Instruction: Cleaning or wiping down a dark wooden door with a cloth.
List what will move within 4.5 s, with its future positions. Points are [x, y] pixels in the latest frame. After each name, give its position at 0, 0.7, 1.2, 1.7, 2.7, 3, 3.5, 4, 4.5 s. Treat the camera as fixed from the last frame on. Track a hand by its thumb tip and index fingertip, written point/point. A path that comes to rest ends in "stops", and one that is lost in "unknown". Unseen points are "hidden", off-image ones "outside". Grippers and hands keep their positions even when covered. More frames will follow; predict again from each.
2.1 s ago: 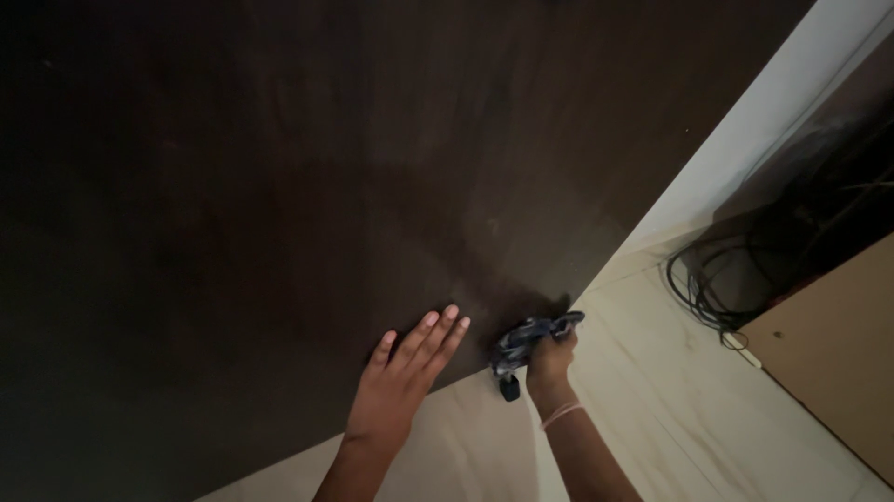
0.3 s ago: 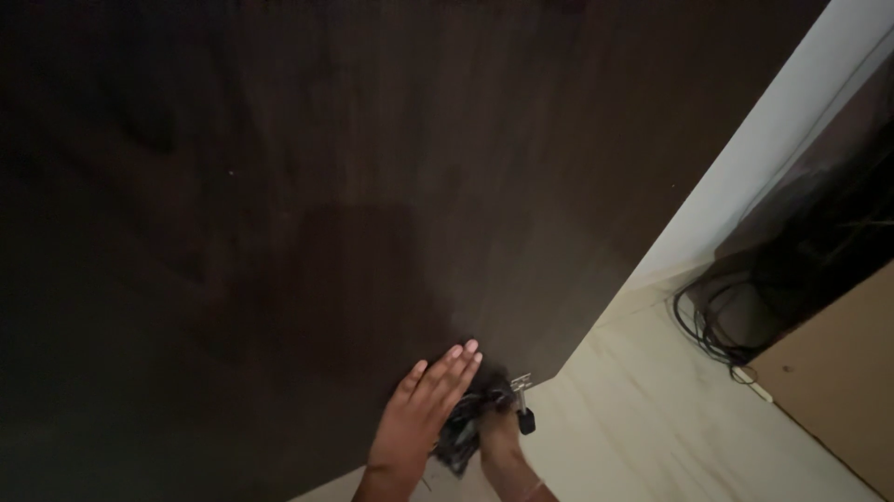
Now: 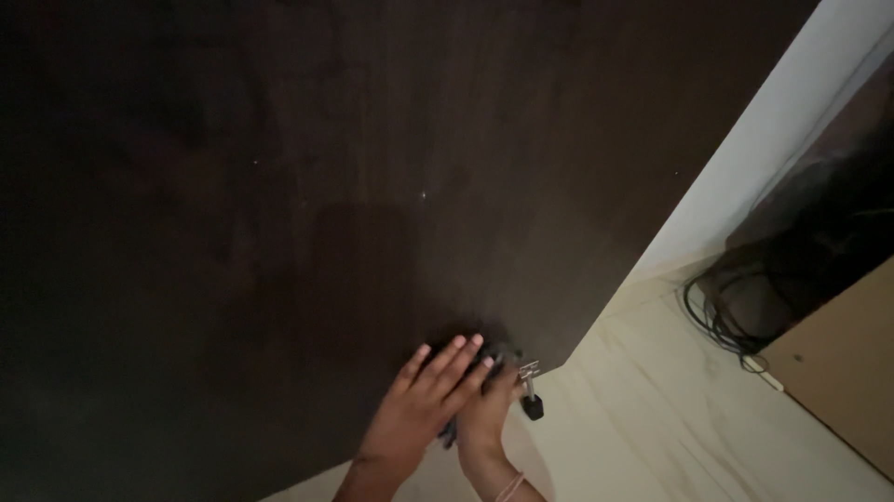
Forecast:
blue and grey striped cloth: [482, 365] [488, 254] [454, 235] [418, 239] [316, 287] [340, 300] [314, 288] [320, 306] [148, 290]
left hand: [456, 403]/[485, 356] [443, 356]/[435, 308] [464, 354]/[449, 294] [471, 297]/[403, 242] [351, 322]/[380, 293] [343, 325]/[374, 294] [299, 310]/[343, 274] [300, 320]/[333, 286] [163, 324]/[104, 306]
right hand: [479, 364]/[493, 352] [475, 308]/[461, 261] [442, 278]/[453, 232] [478, 280]/[478, 223] [481, 205]/[506, 158] [439, 274]/[452, 220] [414, 263]/[452, 213] [410, 269]/[445, 217] [409, 279]/[431, 227]

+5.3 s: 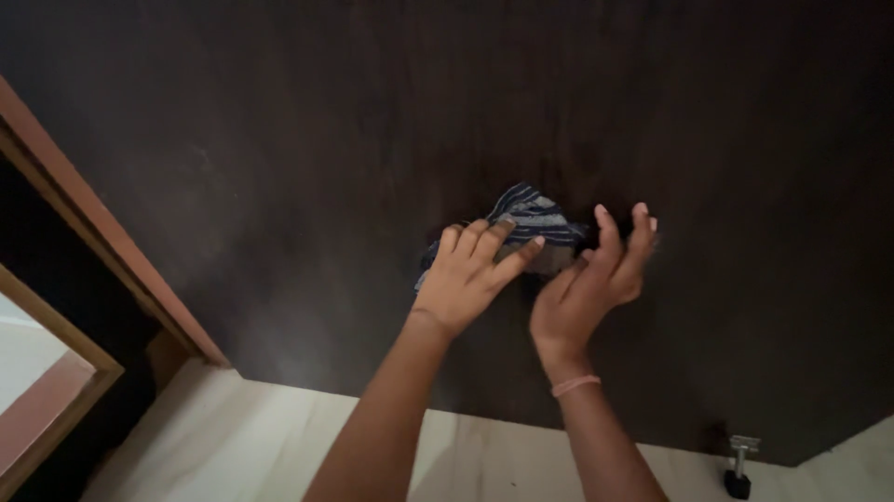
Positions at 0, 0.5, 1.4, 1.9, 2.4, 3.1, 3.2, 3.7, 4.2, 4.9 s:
blue and grey striped cloth: [510, 237] [452, 237] [207, 220] [110, 163] [185, 286] [226, 356] [220, 351] [244, 384] [331, 409] [295, 383]
left hand: [505, 265]/[540, 241] [458, 257]/[459, 248] [235, 224]/[209, 232] [145, 160]/[117, 170] [175, 269]/[158, 290] [207, 335]/[196, 355] [204, 333]/[194, 352] [230, 372]/[222, 391] [313, 397]/[290, 395] [275, 367]/[257, 385]
right hand: [587, 251]/[604, 212] [503, 242]/[498, 217] [469, 262]/[492, 219] [464, 263]/[484, 220] [471, 266]/[491, 222] [471, 265]/[480, 230] [470, 264]/[478, 231] [469, 275]/[477, 249] [513, 277]/[522, 258] [460, 294]/[483, 279]

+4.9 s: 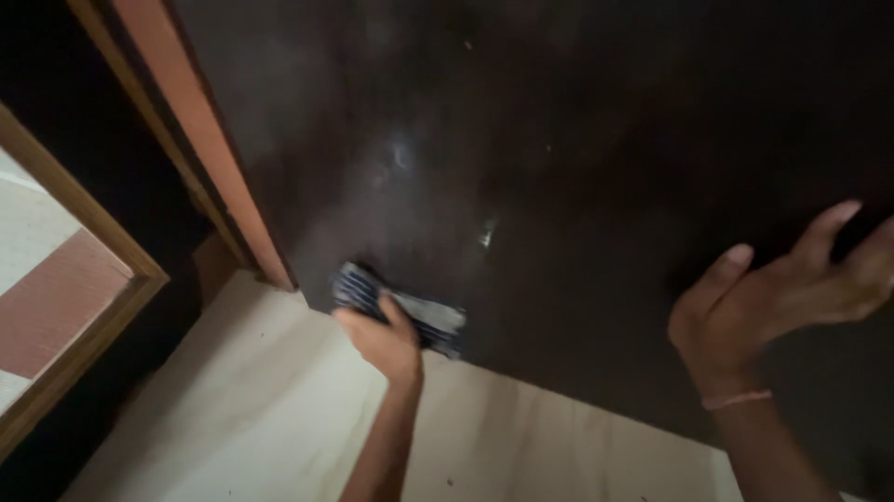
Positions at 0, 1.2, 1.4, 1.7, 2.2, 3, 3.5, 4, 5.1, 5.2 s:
blue and grey striped cloth: [398, 310] [591, 295] [465, 221] [688, 263] [654, 266] [419, 224] [448, 294] [425, 299] [432, 302] [416, 295]
left hand: [379, 290]/[355, 306] [320, 184]/[246, 162] [323, 183]/[254, 158] [322, 185]/[251, 149] [327, 199]/[281, 152] [318, 201]/[286, 157] [326, 223]/[283, 155] [327, 223]/[299, 158] [325, 222]/[303, 154] [327, 224]/[304, 148]
right hand: [733, 255]/[848, 248] [574, 312]/[541, 291] [459, 252]/[428, 227] [684, 305]/[682, 272] [650, 312]/[635, 276] [414, 255]/[382, 233] [435, 321]/[401, 295] [410, 326]/[390, 305] [404, 326]/[387, 303] [380, 320]/[370, 300]

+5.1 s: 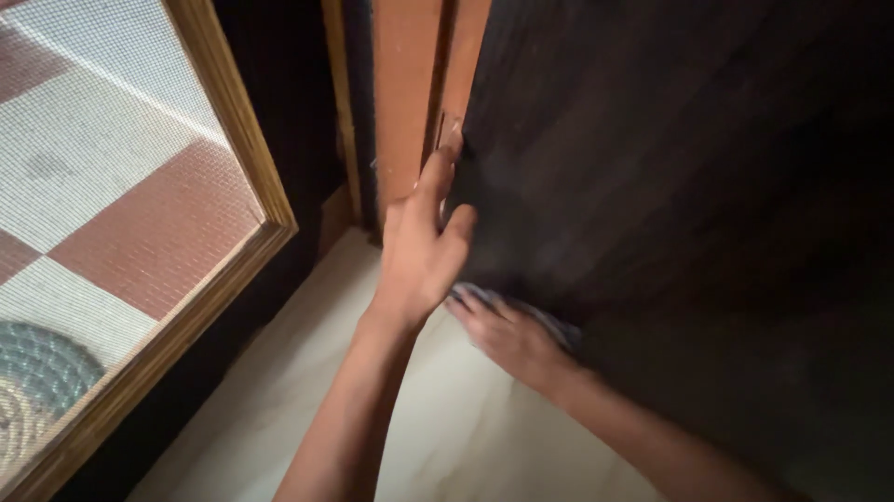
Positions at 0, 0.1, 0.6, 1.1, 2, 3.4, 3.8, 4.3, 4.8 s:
blue and grey striped cloth: [514, 310] [495, 298] [627, 386] [606, 390] [716, 447] [629, 397] [603, 382] [615, 357] [607, 376]
left hand: [461, 215]/[452, 130] [464, 219]/[455, 123] [464, 213]/[458, 128] [465, 221]/[465, 133] [460, 220]/[458, 138] [464, 225]/[451, 147] [466, 231]/[454, 151] [463, 227]/[451, 150] [460, 226]/[445, 148]
right hand: [480, 329]/[463, 301] [452, 318]/[443, 292] [602, 413]/[577, 378] [595, 411]/[569, 382] [694, 488]/[657, 441] [626, 426]/[582, 389] [588, 409]/[563, 377] [599, 379]/[581, 346] [588, 400]/[568, 374]

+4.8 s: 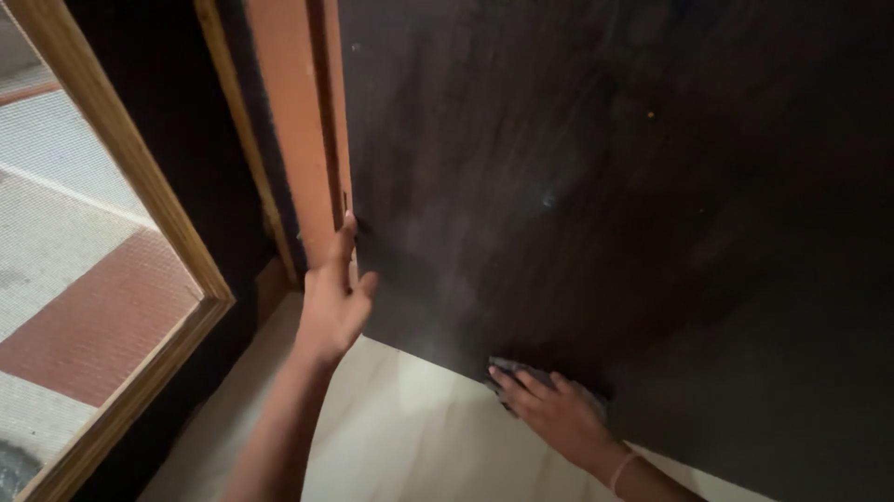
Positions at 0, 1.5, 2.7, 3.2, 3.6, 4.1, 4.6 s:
blue and grey striped cloth: [542, 386] [527, 215] [443, 126] [407, 109] [375, 102] [359, 113] [358, 161]
left hand: [365, 276]/[342, 210] [415, 295]/[380, 214] [445, 249]/[388, 215] [475, 266]/[404, 216] [357, 149]/[339, 120] [389, 83]/[317, 62] [376, 141]/[335, 125]
right hand: [528, 412]/[508, 391] [529, 252]/[505, 221] [443, 164]/[410, 128] [407, 143]/[376, 107] [388, 154]/[358, 100] [500, 63]/[479, 16] [632, 42]/outside

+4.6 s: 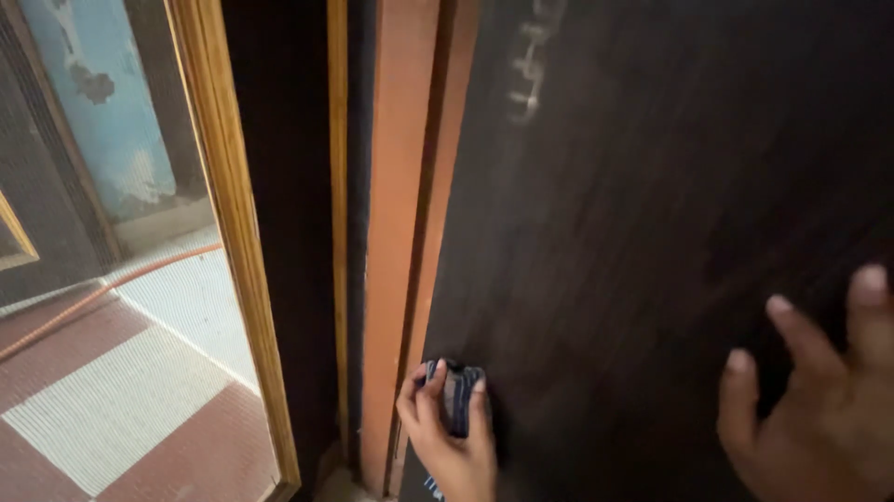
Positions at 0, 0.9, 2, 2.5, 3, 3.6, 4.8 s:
blue and grey striped cloth: [455, 404] [504, 390] [547, 316] [521, 298] [499, 242] [584, 93] [808, 351]
left hand: [474, 385]/[439, 365] [518, 376]/[497, 347] [582, 312]/[587, 291] [553, 282]/[525, 248] [524, 228]/[497, 196] [638, 83]/[601, 31] [823, 320]/[776, 289]
right hand: [749, 358]/[797, 313] [730, 365]/[763, 309] [725, 369]/[751, 317] [715, 370]/[742, 316] [714, 368]/[740, 318] [713, 375]/[734, 330] [773, 422]/[811, 384]

